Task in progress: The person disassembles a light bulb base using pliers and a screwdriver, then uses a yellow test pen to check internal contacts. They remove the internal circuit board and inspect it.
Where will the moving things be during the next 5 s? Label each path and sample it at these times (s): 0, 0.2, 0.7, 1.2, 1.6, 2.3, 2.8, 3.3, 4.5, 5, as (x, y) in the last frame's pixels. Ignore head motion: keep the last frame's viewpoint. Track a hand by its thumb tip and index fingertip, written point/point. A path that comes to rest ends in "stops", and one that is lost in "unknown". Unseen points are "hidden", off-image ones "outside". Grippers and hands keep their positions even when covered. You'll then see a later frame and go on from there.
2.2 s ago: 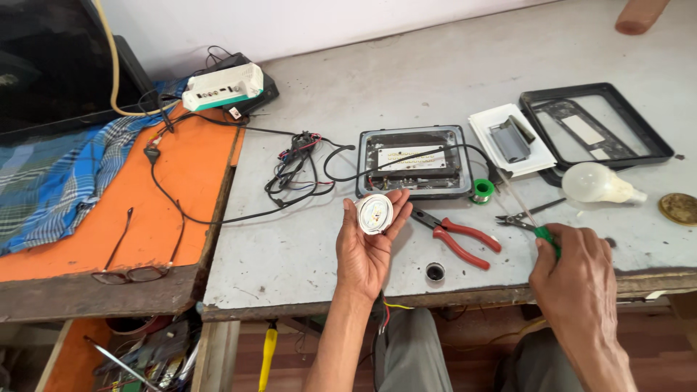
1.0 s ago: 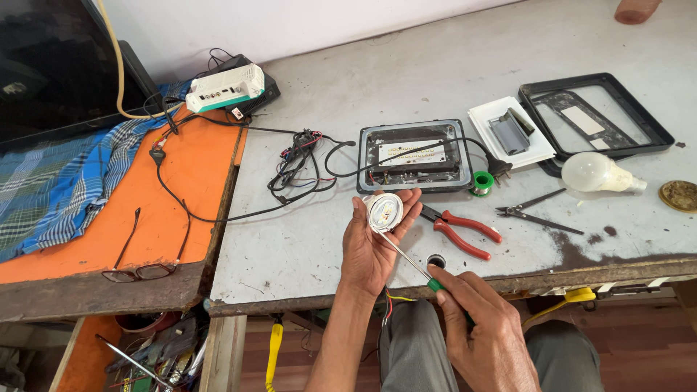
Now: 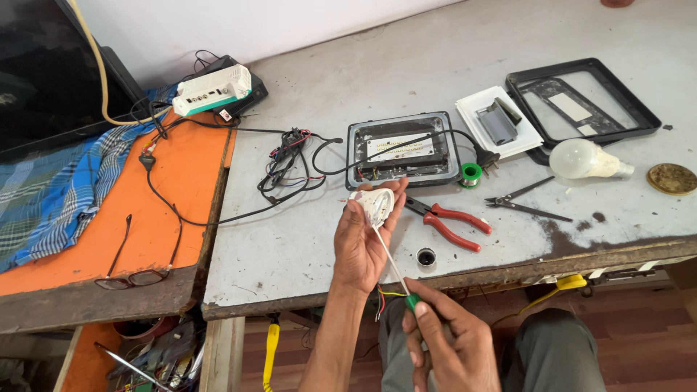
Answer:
white plastic bulb housing: (374, 205) (376, 206) (375, 210) (374, 212) (386, 213) (387, 214) (392, 215) (402, 220) (402, 216) (414, 227)
green-handled screwdriver: (408, 294) (405, 291) (452, 252) (450, 254) (454, 246) (454, 247) (471, 244) (494, 194) (484, 205) (488, 207)
round metal LED plate: (381, 208) (380, 209) (379, 214) (377, 219) (387, 215) (388, 217) (395, 219) (406, 227) (403, 217) (416, 231)
left hand: (350, 202)/(372, 188) (348, 203)/(374, 189) (344, 201)/(376, 195) (335, 202)/(356, 178) (386, 225)/(385, 186) (394, 237)/(389, 187) (399, 237)/(398, 190) (403, 244)/(412, 196) (401, 238)/(414, 197) (410, 244)/(427, 210)
right hand: (416, 308)/(410, 282) (408, 308)/(404, 277) (456, 270)/(454, 243) (458, 264)/(450, 245) (462, 258)/(456, 238) (465, 259)/(456, 239) (479, 253)/(466, 234) (495, 197)/(481, 189) (510, 223)/(492, 200) (477, 216)/(473, 203)

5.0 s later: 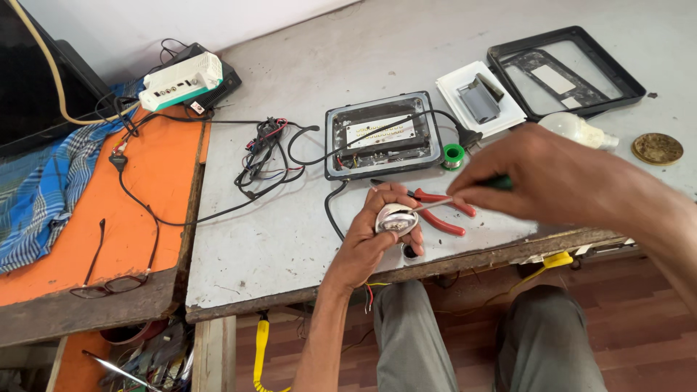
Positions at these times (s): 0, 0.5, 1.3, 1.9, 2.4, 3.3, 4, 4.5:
white plastic bulb housing: (395, 219) (384, 211) (377, 202) (376, 202) (377, 202) (372, 199) (364, 202) (390, 205)
green-handled screwdriver: (468, 195) (462, 177) (447, 172) (441, 181) (441, 181) (441, 181) (441, 181) (456, 183)
round metal LED plate: (397, 223) (385, 214) (379, 204) (379, 203) (380, 203) (374, 200) hidden hidden
left hand: (392, 236)/(408, 201) (387, 232)/(398, 193) (378, 215)/(382, 182) (351, 194)/(378, 177) (357, 197)/(379, 179) (349, 195)/(375, 180) (387, 219)/(303, 164) (416, 218)/(373, 168)
right hand: (457, 204)/(454, 191) (477, 174)/(468, 171) (456, 183)/(441, 175) (387, 222)/(391, 190) (393, 214)/(385, 201) (381, 220)/(389, 181) (421, 207)/(420, 176) (465, 204)/(468, 181)

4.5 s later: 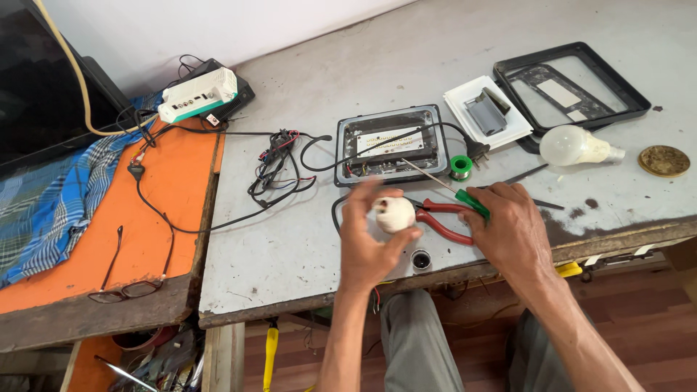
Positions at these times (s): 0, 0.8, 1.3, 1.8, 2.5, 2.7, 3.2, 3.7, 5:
white plastic bulb housing: (393, 213) (358, 197) (363, 203) (364, 204) (359, 204) (357, 204) (361, 204) (358, 207) (363, 215)
green-handled screwdriver: (457, 193) (450, 223) (430, 188) (343, 182) stops
round metal LED plate: hidden (363, 203) (366, 204) (369, 206) (366, 206) (367, 205) (373, 208) (370, 214) (365, 220)
left hand: (419, 227)/(377, 178) (335, 195)/(357, 180) (343, 196)/(351, 195) (344, 201)/(352, 198) (344, 203)/(349, 196) (350, 203)/(348, 196) (357, 199)/(350, 198) (350, 203)/(350, 197) (340, 199)/(358, 197)
right hand: (466, 213)/(469, 191) (464, 229)/(467, 223) (438, 207)/(437, 192) (378, 231)/(378, 197) (375, 221)/(383, 222) (373, 218)/(382, 220) (381, 218)/(386, 217) (375, 231)/(367, 199) (374, 220)/(369, 205)

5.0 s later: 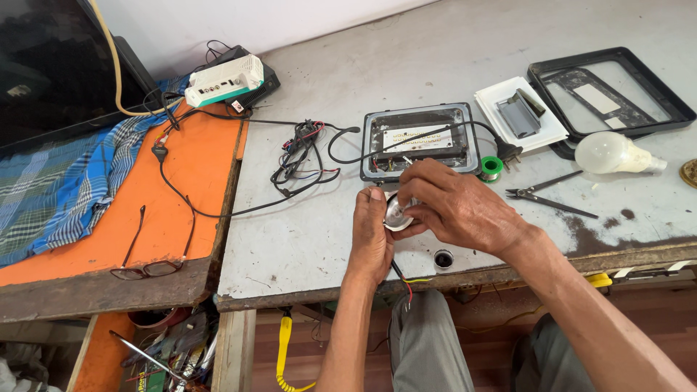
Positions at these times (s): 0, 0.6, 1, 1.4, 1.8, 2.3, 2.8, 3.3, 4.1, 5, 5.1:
round metal LED plate: (399, 215) (398, 210) (397, 211) (401, 216) (403, 216) (403, 218) (415, 221) (418, 220) (451, 188) (460, 192) (460, 192)
left hand: (371, 191)/(387, 191) (371, 190)/(385, 189) (372, 191)/(384, 191) (384, 193)/(385, 192) (384, 192)/(385, 192) (386, 189)/(385, 190) (385, 191)/(382, 193) (390, 194)/(385, 194) (359, 184)/(384, 195) (365, 190)/(384, 191) (364, 190)/(382, 190)
right hand: (408, 215)/(404, 199) (413, 214)/(399, 199) (419, 216)/(394, 199) (411, 225)/(403, 203) (412, 222)/(405, 204) (415, 222)/(408, 204) (426, 216)/(424, 211) (438, 214)/(426, 206) (464, 194)/(459, 177) (400, 216)/(402, 198) (395, 219)/(395, 196)

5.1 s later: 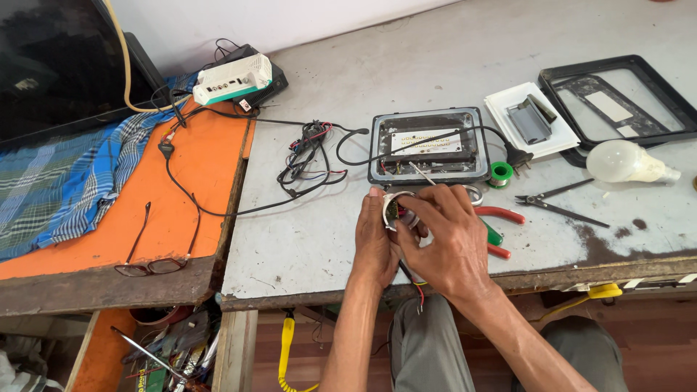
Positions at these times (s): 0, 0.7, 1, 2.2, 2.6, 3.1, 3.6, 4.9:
white plastic bulb housing: (397, 210) (395, 200) (401, 201) (434, 230) (440, 233) stops
green-handled screwdriver: (456, 203) (456, 203) (457, 207) (487, 178) (480, 191) (478, 194) (470, 192) (454, 188)
left hand: (372, 193)/(390, 194) (383, 196)/(385, 186) (419, 210)/(403, 186) (434, 231)/(442, 217) (440, 225)/(426, 215) (442, 235)/(440, 222) stops
right hand: (402, 223)/(404, 200) (420, 220)/(420, 197) (479, 227)/(479, 207) (510, 155)/(540, 115) (498, 167)/(525, 123) (488, 167)/(514, 123) (460, 173)/(487, 132) (432, 171)/(453, 133)

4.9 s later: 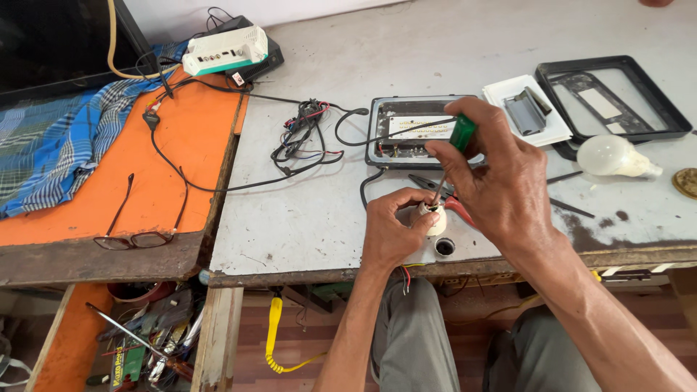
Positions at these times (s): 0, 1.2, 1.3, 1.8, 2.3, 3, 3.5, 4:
white plastic bulb housing: (432, 219) (405, 191) (387, 188) (354, 198) (342, 191) stops
green-handled screwdriver: (451, 163) (549, 136) (518, 165) (488, 189) (504, 169) (494, 127) stops
small green circuit board: hidden (421, 220) (421, 220) (421, 220) (429, 200) (416, 116) (409, 106) (423, 112)
left hand: (436, 216)/(435, 200) (410, 191)/(390, 159) (387, 184)/(370, 160) (383, 206)/(386, 176) (430, 214)/(438, 187) (413, 116)/(413, 102) (411, 105)/(404, 80) (426, 113)/(406, 70)
right hand: (430, 146)/(453, 107) (583, 117)/(608, 102) (537, 150)/(556, 144) (501, 205)/(496, 188) (498, 194)/(497, 171) (422, 130)/(432, 99) (423, 121)/(430, 94) (451, 106)/(442, 102)

